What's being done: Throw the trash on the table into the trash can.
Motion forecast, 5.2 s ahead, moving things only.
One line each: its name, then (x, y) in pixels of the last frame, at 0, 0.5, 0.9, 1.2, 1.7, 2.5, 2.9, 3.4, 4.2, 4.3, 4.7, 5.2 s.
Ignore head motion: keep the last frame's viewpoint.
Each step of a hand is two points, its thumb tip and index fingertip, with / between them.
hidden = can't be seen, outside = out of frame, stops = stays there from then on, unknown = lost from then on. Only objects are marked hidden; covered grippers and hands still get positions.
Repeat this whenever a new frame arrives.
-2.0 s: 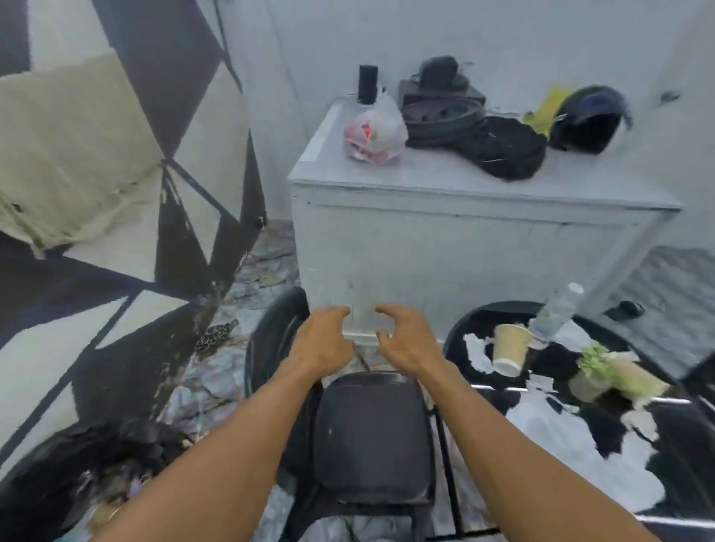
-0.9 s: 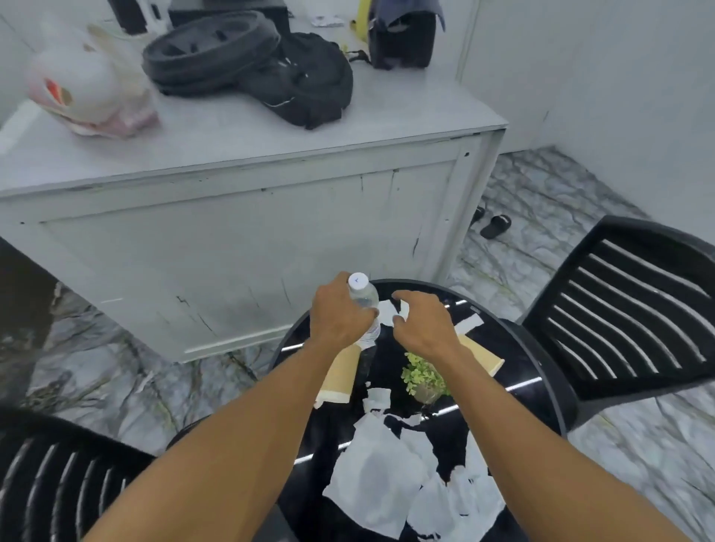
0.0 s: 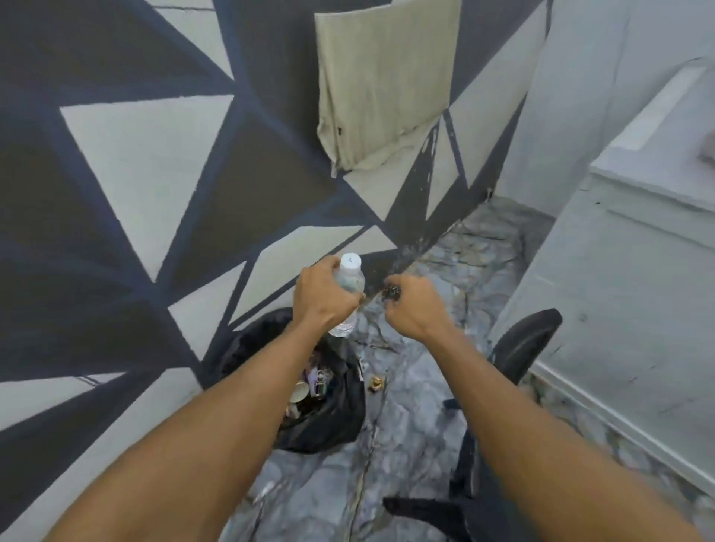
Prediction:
clear plastic bottle with white cap: (347, 293) (284, 332) (282, 345) (281, 354) stops
brown paper cup: outside outside outside outside outside outside outside outside (275, 330) (266, 326) (254, 325) hidden
brown paper cup: outside outside outside outside outside outside outside outside (334, 310) (323, 314) (304, 331) (315, 367)
left hand: (357, 296)/(343, 276) (271, 316)/(255, 299) (287, 314)/(277, 286) (375, 297)/(378, 270) outside outside outside outside (284, 353)/(254, 305) (278, 345)/(247, 305) (261, 329)/(229, 303) (263, 336)/(252, 311)
right hand: (387, 307)/(380, 287) (331, 334)/(329, 324) (332, 328)/(328, 313) (398, 314)/(396, 294) outside outside outside outside (324, 336)/(331, 305) (309, 328)/(318, 305) (281, 315)/(297, 290) (310, 319)/(313, 312)

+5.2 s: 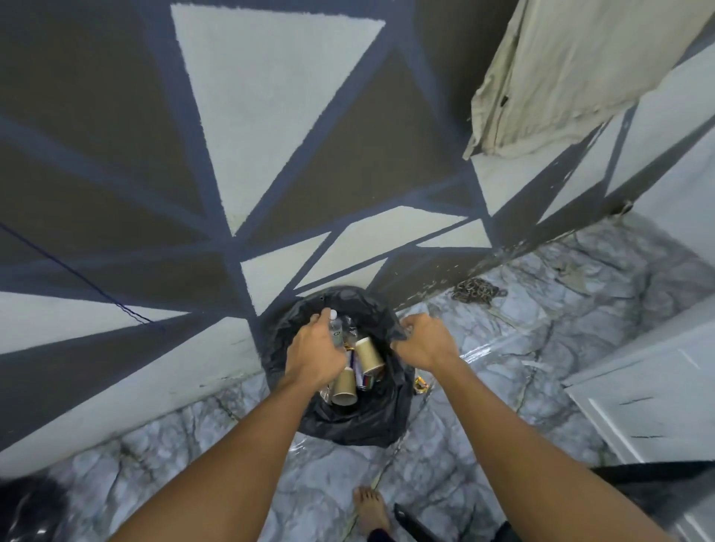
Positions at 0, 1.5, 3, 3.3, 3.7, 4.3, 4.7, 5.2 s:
bunch of large white tissues: hidden outside outside outside outside (357, 361) (356, 353) (353, 373)
left hand: (339, 351)/(332, 312) outside outside outside outside (336, 366)/(342, 363) (339, 361)/(341, 355) (341, 382)/(342, 372)

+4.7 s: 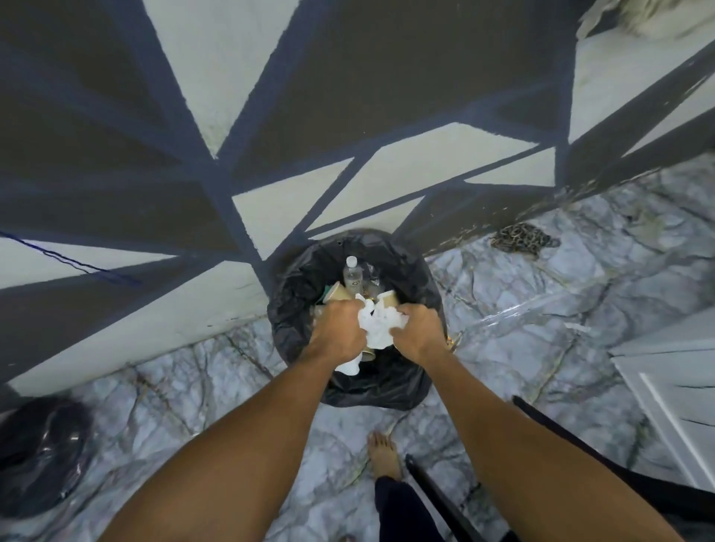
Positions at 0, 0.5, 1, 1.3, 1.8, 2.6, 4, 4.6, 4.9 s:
bunch of large white tissues: (378, 324) (367, 353) stops
left hand: (356, 334)/(359, 326) (357, 361)/(359, 345) (478, 531)/(497, 498) outside unknown
right hand: (394, 332)/(397, 314) (400, 357)/(400, 337) (508, 525)/(502, 481) outside unknown

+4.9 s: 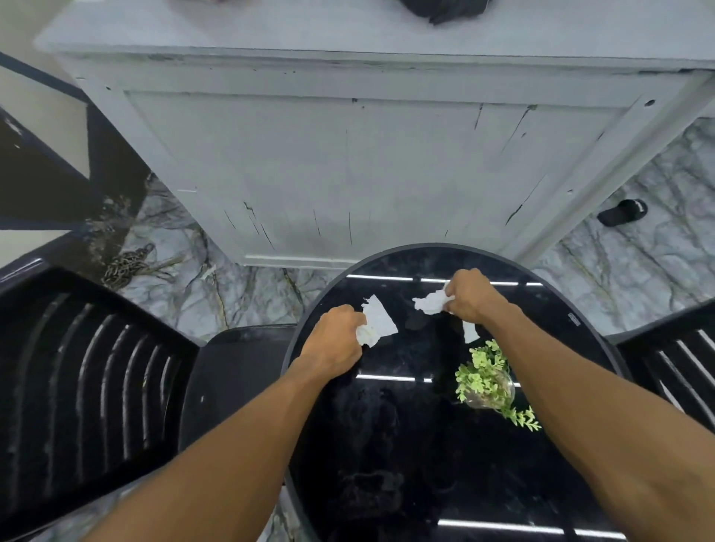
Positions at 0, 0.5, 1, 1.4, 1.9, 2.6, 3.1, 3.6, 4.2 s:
torn white tissue strip: (375, 322) (280, 287) outside outside outside outside stops
bunch of white tissue scraps: (433, 302) (318, 287) outside outside outside outside stops
left hand: (345, 339)/(360, 339) (245, 329)/(259, 324) outside outside outside outside outside unknown
right hand: (452, 306)/(461, 311) (319, 309)/(336, 301) outside outside outside outside outside unknown

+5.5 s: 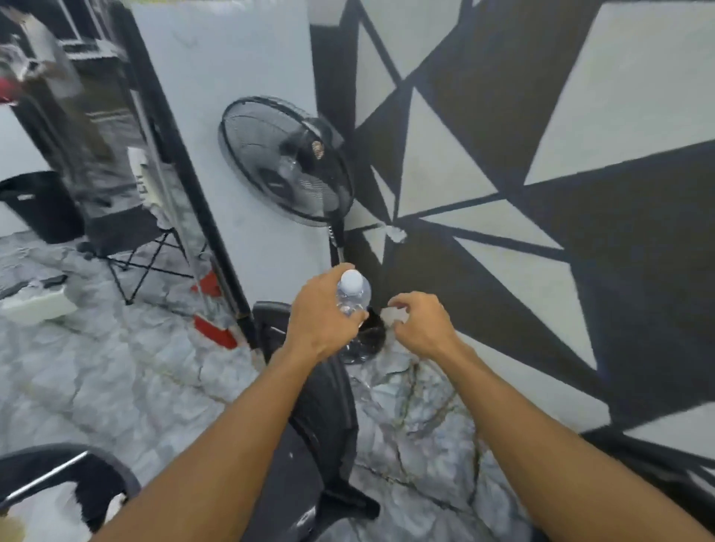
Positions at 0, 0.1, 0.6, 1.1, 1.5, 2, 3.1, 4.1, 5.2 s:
plastic bottle with blue label: (352, 295) (427, 300) (714, 467) outside stops
brown paper cup: outside outside outside outside outside outside outside (65, 528) outside
brown paper cup: outside outside outside outside outside outside outside (158, 414) outside
left hand: (357, 313)/(352, 281) (429, 320)/(427, 290) outside outside (635, 418)/(624, 375) (301, 435)/(287, 396) outside outside/(69, 530) outside
right hand: (389, 326)/(382, 312) (453, 338)/(448, 320) outside outside (652, 422)/(639, 404) (330, 413)/(317, 394) outside (121, 460)/(102, 416) outside

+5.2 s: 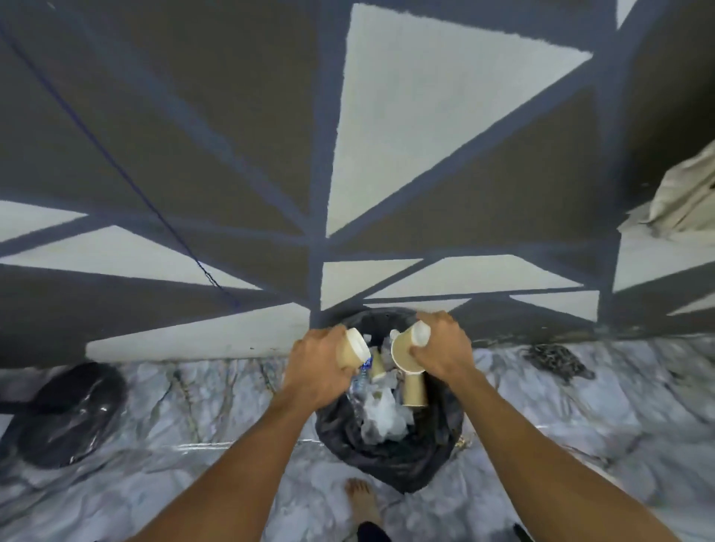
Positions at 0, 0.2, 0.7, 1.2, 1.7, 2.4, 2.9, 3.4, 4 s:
brown paper cup: (352, 349) (366, 343) (389, 336) (392, 399) hidden hidden hidden hidden hidden
brown paper cup: (410, 346) (409, 361) (395, 376) (395, 376) hidden hidden hidden hidden hidden
left hand: (354, 370)/(344, 331) (366, 360)/(360, 325) (393, 355)/(383, 321) (322, 375)/(316, 337) outside unknown
right hand: (410, 351)/(416, 314) (415, 346)/(425, 307) (433, 349)/(435, 325) (380, 347)/(375, 326) outside unknown

